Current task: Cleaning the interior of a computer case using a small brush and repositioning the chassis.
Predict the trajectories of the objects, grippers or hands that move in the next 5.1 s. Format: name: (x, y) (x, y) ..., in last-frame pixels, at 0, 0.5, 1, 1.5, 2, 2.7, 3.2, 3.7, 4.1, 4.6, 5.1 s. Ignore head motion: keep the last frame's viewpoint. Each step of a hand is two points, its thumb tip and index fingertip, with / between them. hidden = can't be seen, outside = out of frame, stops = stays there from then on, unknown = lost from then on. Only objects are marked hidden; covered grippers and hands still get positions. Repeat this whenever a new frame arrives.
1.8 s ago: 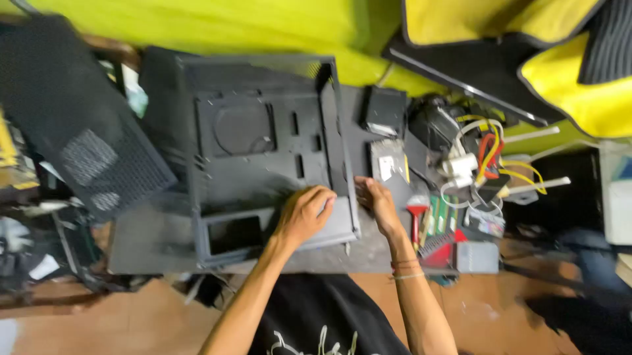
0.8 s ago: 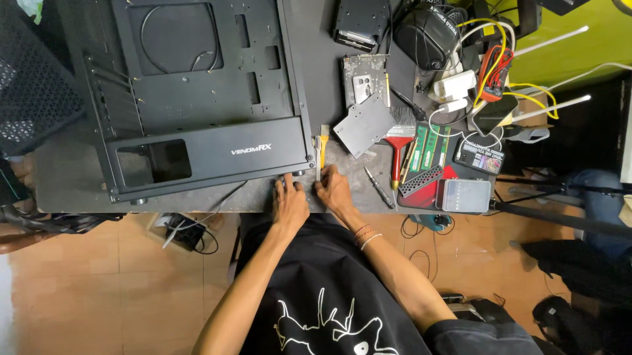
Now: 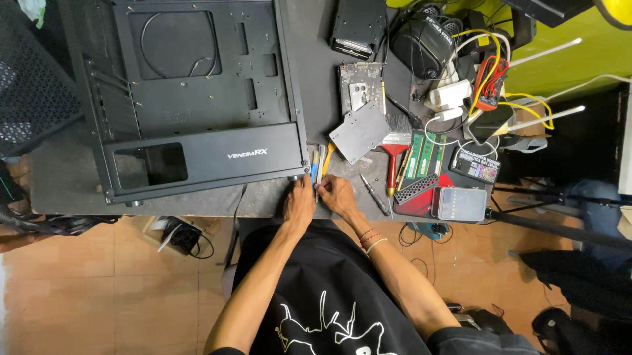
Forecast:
small blue-handled brush: (314, 170) (319, 167) (336, 156) (307, 101) (188, 13) outside outside outside outside outside (115, 6)
left hand: (312, 196)/(309, 182) (324, 190)/(323, 184) (332, 188)/(332, 168) (280, 167)/(284, 148) (124, 59)/(125, 44) outside outside outside (46, 1)/outside outside outside
right hand: (316, 188)/(321, 188) (327, 171)/(322, 182) (342, 165)/(330, 166) (324, 128)/(324, 114) (218, 43)/(214, 31) outside outside outside outside outside (125, 1)/(122, 14)

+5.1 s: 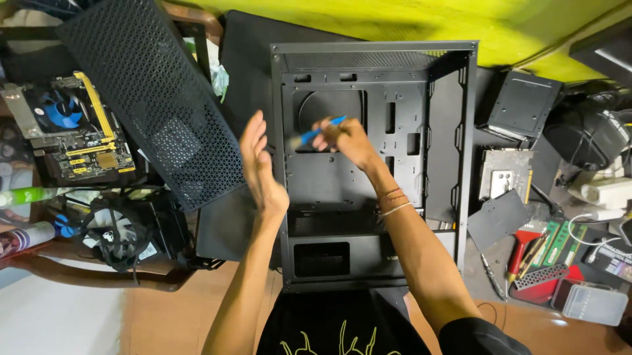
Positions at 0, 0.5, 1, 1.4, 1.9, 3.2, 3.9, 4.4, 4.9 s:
black computer case: (371, 165) (371, 165) (371, 165) (371, 165) (371, 165) (360, 166) (356, 160) (356, 155) (363, 155)
small blue-handled brush: (316, 132) (316, 187) (297, 205) (319, 209) (354, 224) (397, 178) (403, 137) (429, 89) (467, 82)
left hand: (260, 155)/(252, 118) (281, 226)/(276, 189) (257, 225)/(253, 185) (279, 224)/(274, 186) (299, 234)/(301, 196) (372, 185)/(363, 169) (379, 174)/(372, 158) (403, 159)/(397, 141) (385, 136)/(380, 114)
right hand: (323, 126)/(313, 130) (313, 184)/(312, 196) (292, 200)/(295, 214) (312, 190)/(314, 204) (354, 210)/(352, 230) (401, 187)/(407, 182) (418, 135)/(412, 126) (423, 112)/(420, 99) (460, 95)/(448, 90)

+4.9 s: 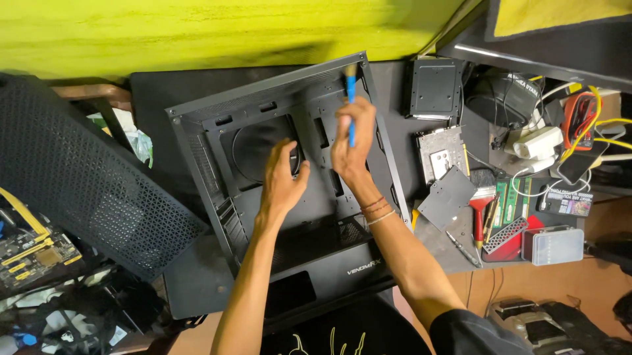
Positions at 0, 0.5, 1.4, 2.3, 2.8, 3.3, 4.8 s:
black computer case: (291, 185) (305, 194) stops
small blue-handled brush: (351, 104) (353, 92) (325, 95) (255, 110) (180, 185) (235, 317) (421, 282)
left hand: (305, 163)/(295, 143) (239, 163)/(225, 143) (234, 181)/(198, 148) (188, 184)/(103, 183) (136, 277)/(108, 255) (166, 337)/(149, 292) (373, 330)/(352, 278)
right hand: (347, 119)/(338, 113) (354, 94)/(342, 93) (324, 87)/(318, 87) (258, 107)/(249, 112) (186, 171)/(183, 182) (233, 313)/(226, 308) (414, 278)/(419, 275)

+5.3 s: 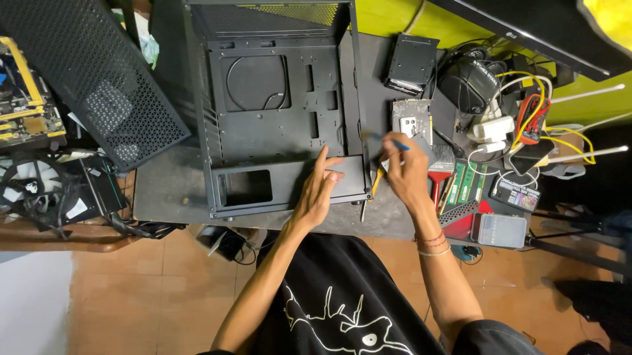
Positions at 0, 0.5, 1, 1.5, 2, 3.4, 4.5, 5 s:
black computer case: (281, 110) (281, 110) (265, 103) (279, 109) (297, 98) (225, 96) (281, 110) (274, 118)
small blue-handled brush: (386, 141) (392, 152) (411, 152) (380, 115) (391, 124) (327, 138) (384, 115) (368, 113)
left hand: (332, 175)/(326, 148) (364, 158)/(359, 142) (362, 135)/(346, 143) (283, 147)/(277, 150) (257, 150)/(254, 150) (277, 172)/(242, 114) (211, 172)/(192, 129) (200, 166)/(182, 135)
right hand: (384, 142)/(382, 138) (401, 140)/(392, 147) (415, 133)/(392, 150) (356, 120)/(369, 131) (354, 123)/(379, 138) (310, 150)/(319, 151) (364, 135)/(376, 132) (352, 122)/(358, 134)

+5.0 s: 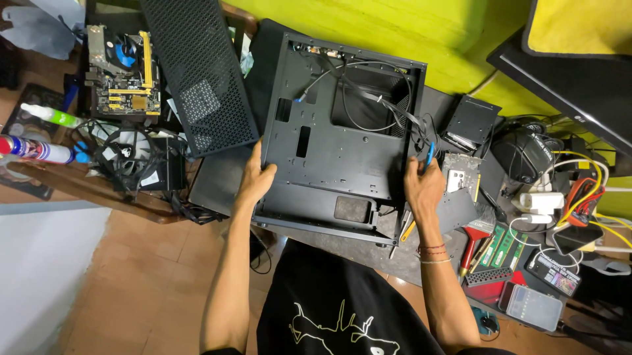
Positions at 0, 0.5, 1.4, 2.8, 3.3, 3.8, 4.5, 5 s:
small blue-handled brush: (430, 156) (383, 154) (257, 221) (417, 226) (425, 202) (397, 201) (379, 188) (393, 145)
left hand: (274, 167)/(265, 137) (241, 165)/(250, 156) (212, 228)/(224, 211) (381, 211)/(388, 206) (374, 206)/(381, 200) (382, 193)/(388, 197) (368, 189)/(365, 195) (388, 150)/(377, 158)
right hand: (413, 161)/(416, 173) (389, 144)/(378, 155) (276, 216)/(271, 219) (431, 230)/(429, 217) (437, 205)/(439, 200) (386, 203)/(387, 197) (424, 168)/(422, 162) (423, 125)/(425, 113)

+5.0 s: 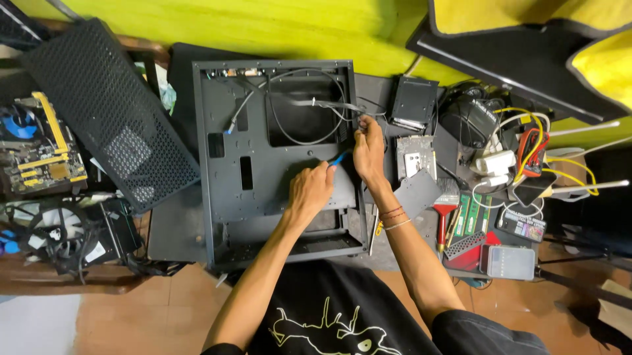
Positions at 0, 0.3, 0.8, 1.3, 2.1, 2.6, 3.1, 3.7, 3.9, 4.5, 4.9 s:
small blue-handled brush: (338, 160) (338, 122) (330, 66) (279, 69) (249, 82) (227, 85) (210, 89) (197, 86) (199, 88) (221, 88) (197, 72)
left hand: (334, 168)/(326, 176) (335, 132)/(327, 142) (329, 77)/(326, 93) (282, 85)/(294, 100) (256, 99)/(271, 105) (234, 103)/(249, 106) (208, 106)/(218, 119) (172, 117)/(175, 112) (181, 112)/(180, 108) (205, 97)/(203, 71) (185, 88)/(179, 74)
right hand: (361, 133)/(361, 119) (359, 103)/(360, 94) (359, 68)/(357, 70) (346, 68)/(353, 67) (346, 75)/(358, 70) (275, 102)/(284, 94) (213, 119)/(193, 96) (192, 83)/(181, 71) (192, 82)/(185, 86) (216, 83)/(207, 84) (196, 76)/(189, 65)

